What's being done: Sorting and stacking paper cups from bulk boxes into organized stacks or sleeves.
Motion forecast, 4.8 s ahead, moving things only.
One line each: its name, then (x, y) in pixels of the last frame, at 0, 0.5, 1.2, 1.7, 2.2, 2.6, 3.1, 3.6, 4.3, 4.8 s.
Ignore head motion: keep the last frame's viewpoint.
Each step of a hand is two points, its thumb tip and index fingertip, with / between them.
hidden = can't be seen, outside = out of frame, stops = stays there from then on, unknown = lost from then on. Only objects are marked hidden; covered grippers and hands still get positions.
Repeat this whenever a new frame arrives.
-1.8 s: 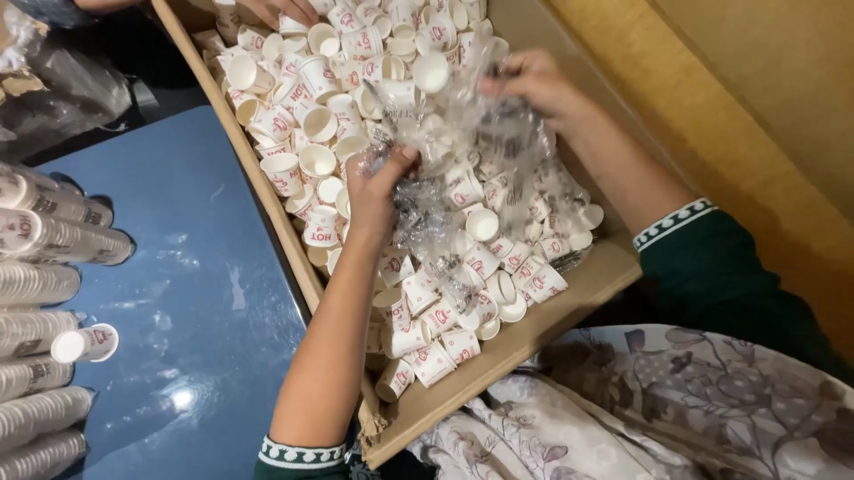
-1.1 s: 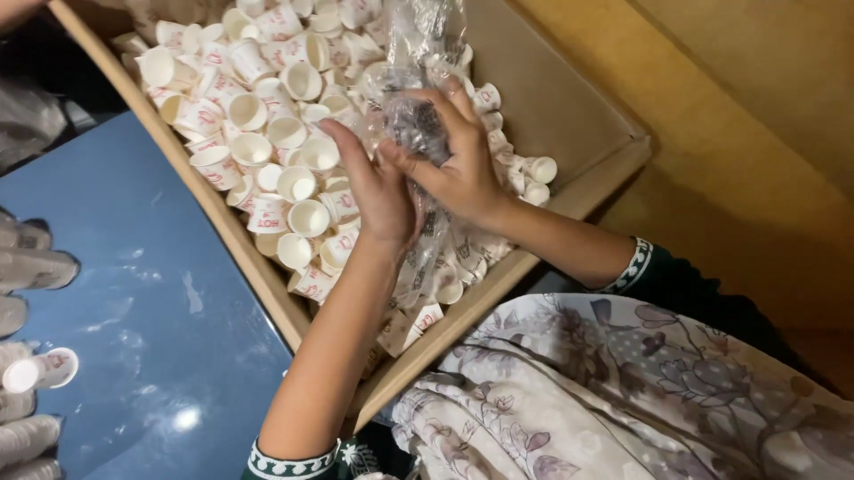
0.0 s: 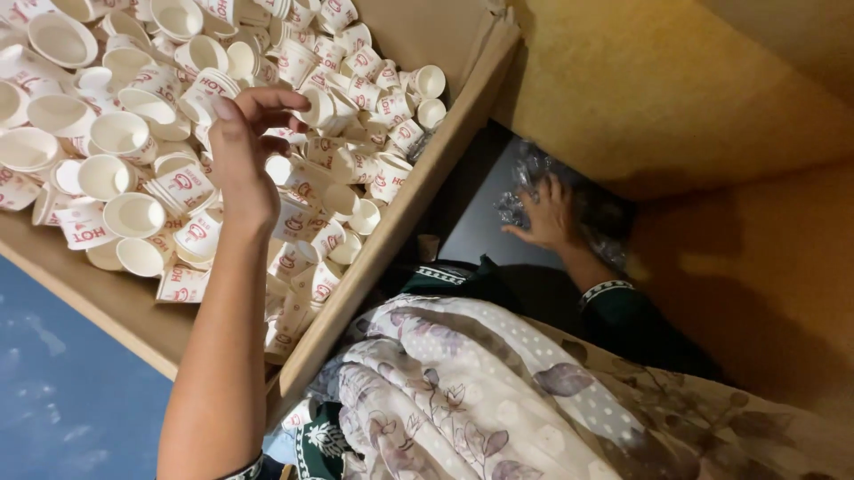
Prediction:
bunch of clear plastic sleeves: (540, 193) (592, 134) (410, 92) (420, 110) stops
white paper cup: hidden hidden hidden hidden hidden hidden hidden (535, 207) (401, 178) hidden
left hand: (213, 99)/(293, 106) (228, 99)/(307, 115) (166, 125)/(253, 123) (189, 114)/(264, 115) (227, 114)/(278, 115) (197, 118)/(265, 120) (197, 110)/(269, 117) (195, 109)/(270, 113) outside outside
right hand: (511, 222)/(520, 188) (572, 168)/(577, 162) (359, 101)/(357, 82) (406, 99)/(405, 53) (469, 246)/(461, 218) (503, 229)/(494, 218) (474, 165)/(478, 147) (528, 179)/(530, 167) (400, 141)/(394, 128) (243, 359)/(218, 369)

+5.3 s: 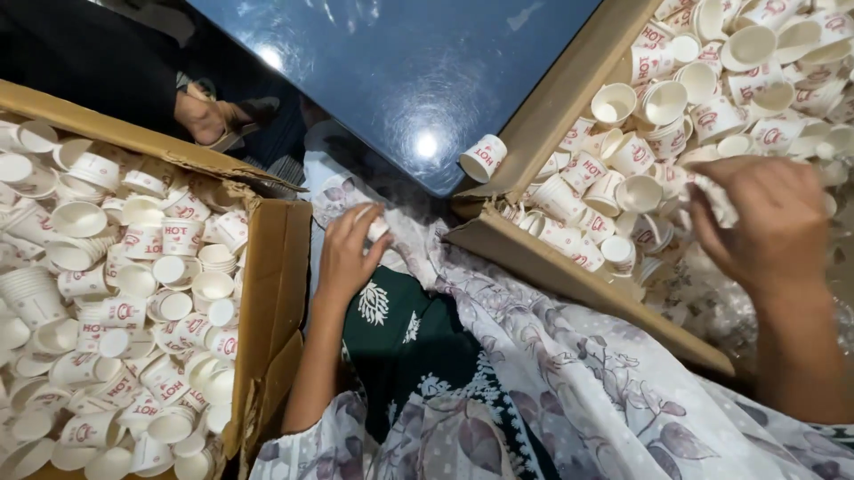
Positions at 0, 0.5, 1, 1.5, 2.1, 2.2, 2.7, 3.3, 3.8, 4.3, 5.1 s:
white paper cup: (483, 157) (483, 157) (483, 157) (483, 157) (478, 135) (514, 116) (705, 114) (630, 141) hidden hidden hidden
left hand: (391, 236)/(384, 208) (681, 255)/(713, 130) (441, 251)/(421, 245) (326, 338)/(333, 332) (336, 319)/(336, 312) (384, 265)/(387, 252) (690, 158)/(693, 106) (651, 159)/(658, 119) (646, 160)/(645, 109) (645, 182)/(655, 135) (651, 173)/(653, 133)
right hand: (684, 192)/(689, 178) (832, 230)/(832, 211) (754, 218)/(762, 210) (607, 187)/(612, 181) (487, 144)/(502, 121) (528, 133)/(547, 115) (716, 125)/(755, 125) (680, 162)/(704, 157) (712, 165)/(719, 146) (666, 173)/(676, 168) (714, 137)/(712, 118)

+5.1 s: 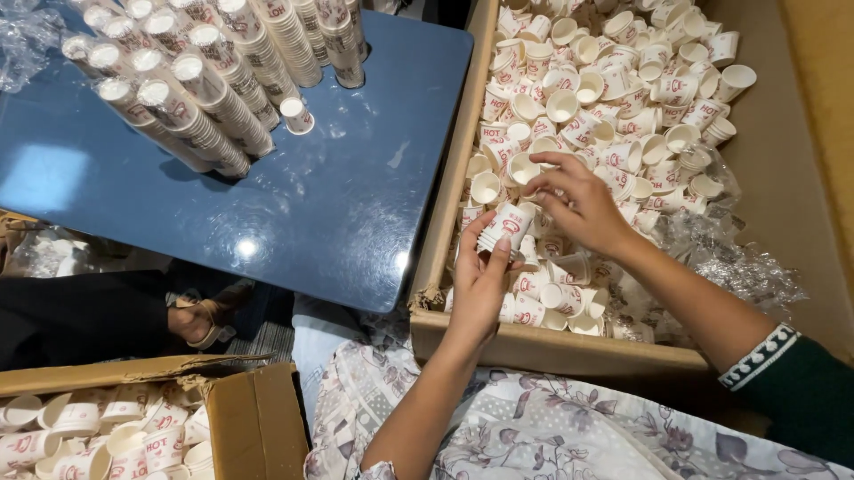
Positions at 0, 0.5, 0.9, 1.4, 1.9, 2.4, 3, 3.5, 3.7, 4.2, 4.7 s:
stack of nested paper cups: (504, 231) (504, 231) (517, 232) (485, 220) (508, 228) (519, 238) (517, 252) (505, 254) (504, 257) (514, 256) (504, 258)
short stack of paper cups: hidden (564, 176) (550, 207) hidden hidden hidden hidden hidden hidden hidden hidden
white paper cup: hidden hidden hidden hidden hidden hidden hidden (515, 211) (511, 234) hidden hidden
white paper cup: hidden hidden hidden hidden hidden hidden hidden hidden hidden (532, 181) (524, 210)
left hand: (509, 241)/(498, 213) (501, 240)/(495, 212) (499, 237)/(504, 216) (481, 229)/(479, 204) (498, 237)/(495, 210) (534, 253)/(519, 220) (523, 272)/(513, 241) (516, 255)/(508, 240) (514, 251)/(503, 229) (519, 257)/(515, 241) (511, 250)/(498, 228)
right hand: (540, 197)/(531, 186) (556, 206)/(573, 166) (559, 198)/(537, 190) (537, 205)/(502, 195) (542, 234)/(537, 190) (533, 216)/(531, 191) (572, 170)/(586, 147) (529, 217)/(535, 202) (530, 222)/(530, 210) (548, 184)/(546, 174) (555, 211)/(548, 194)

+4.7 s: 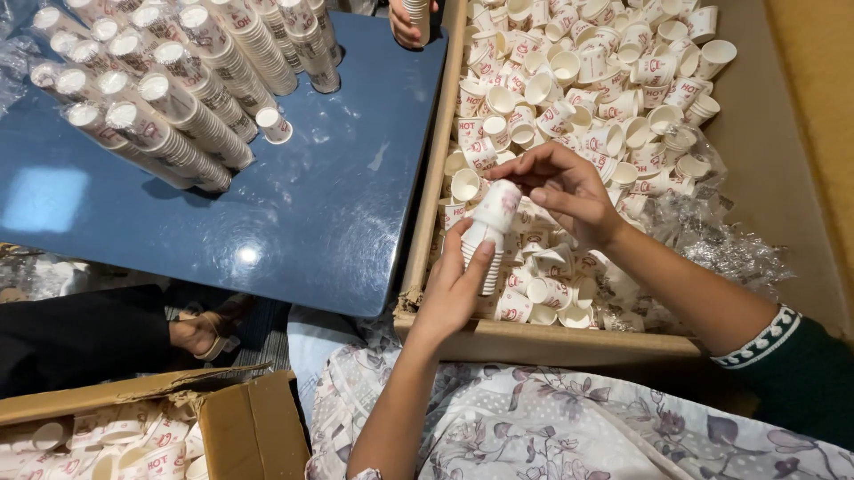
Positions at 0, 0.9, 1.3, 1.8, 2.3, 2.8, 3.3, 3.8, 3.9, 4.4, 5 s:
stack of nested paper cups: (483, 253) (500, 251) (492, 243) (473, 228) (477, 232) (479, 232) (503, 232) (483, 231) (485, 231) (502, 241) (480, 220)
short stack of paper cups: hidden (528, 175) (499, 187) hidden hidden hidden hidden hidden hidden hidden hidden
white paper cup: hidden hidden hidden hidden hidden hidden hidden hidden hidden (522, 152) (486, 177)
left hand: (489, 244)/(477, 223) (501, 251)/(496, 233) (490, 243)/(484, 225) (475, 238)/(457, 192) (478, 241)/(464, 196) (479, 242)/(467, 197) (494, 252)/(483, 204) (483, 243)/(467, 193) (484, 244)/(469, 194) (496, 255)/(488, 203) (479, 241)/(462, 188)
right hand: (528, 203)/(521, 186) (539, 163)/(543, 154) (523, 201)/(526, 179) (509, 220)/(503, 189) (516, 230)/(508, 193) (506, 216)/(501, 187) (525, 192)/(505, 186) (553, 226)/(528, 203) (555, 223)/(532, 201) (525, 160)/(529, 123) (518, 180)/(518, 164)

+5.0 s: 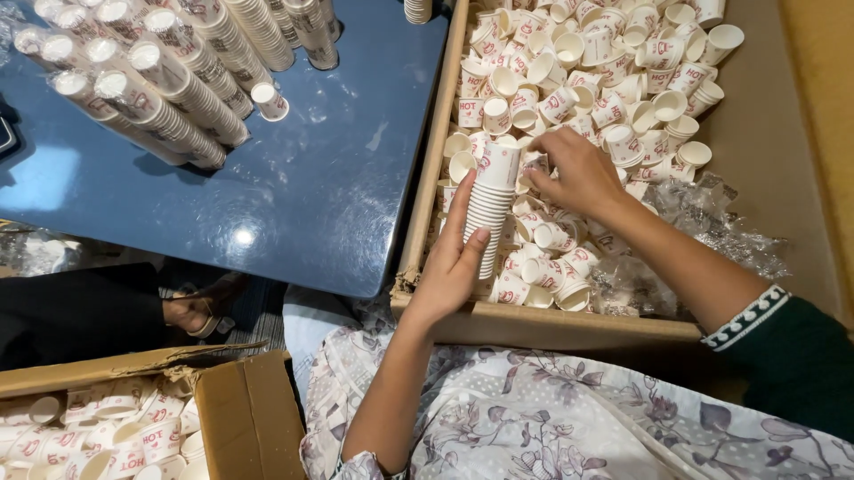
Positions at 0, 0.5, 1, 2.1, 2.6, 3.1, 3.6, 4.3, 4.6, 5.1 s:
stack of nested paper cups: (490, 207) (495, 207) (497, 214) (499, 209) (499, 205) (504, 207) (503, 205) (416, 169) (309, 175) (334, 184)
left hand: (488, 228)/(472, 173) (491, 229)/(477, 174) (493, 233)/(476, 178) (492, 236)/(477, 180) (492, 237)/(480, 187) (493, 241)/(481, 192) (492, 239)/(482, 191) (431, 215)/(397, 164) (351, 207)/(311, 182) (363, 204)/(316, 191)
right hand: (528, 168)/(529, 151) (536, 173)/(546, 164) (538, 192)/(531, 183) (552, 173)/(553, 162) (565, 176)/(582, 157) (543, 185)/(547, 158) (564, 129)/(573, 93) (658, 81)/(663, 61) (684, 164)/(685, 144) (656, 206)/(646, 196)

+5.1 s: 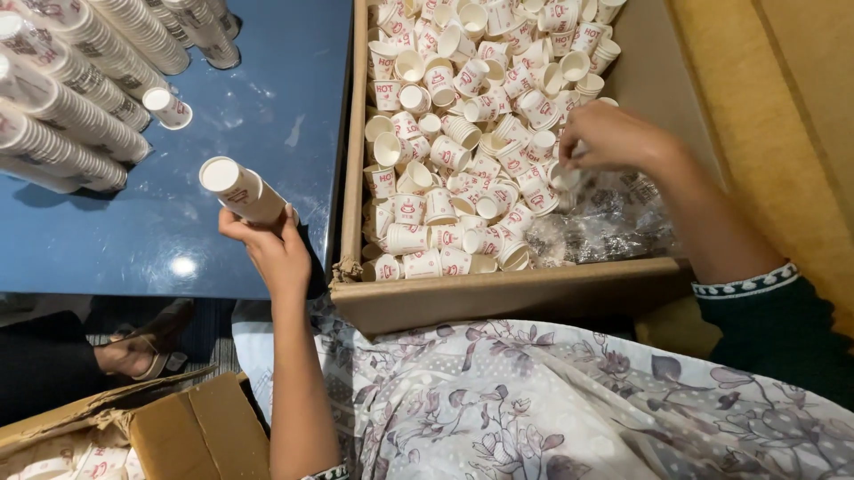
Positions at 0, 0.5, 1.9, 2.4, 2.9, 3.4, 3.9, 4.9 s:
stack of nested paper cups: (248, 195) (242, 192) (242, 192) (280, 203) (235, 257) (342, 333) (306, 356) (305, 377)
clear printed plastic sleeve: (574, 180) (480, 227) (262, 84) (255, 179) (220, 265) (343, 336) (302, 359) (302, 380)
left hand: (285, 211)/(230, 205) (304, 227)/(272, 197) (206, 191)/(209, 201) (266, 228)/(255, 235) (273, 238)/(262, 237) (225, 256)/(211, 260) (279, 359)/(269, 325) (257, 376)/(285, 345)
right hand: (574, 172)/(564, 163) (481, 123)/(477, 95) (238, 141)/(235, 134) (288, 190)/(297, 185) (241, 186)/(252, 205) (242, 264)/(256, 278) (314, 320)/(311, 299) (272, 365)/(290, 339)

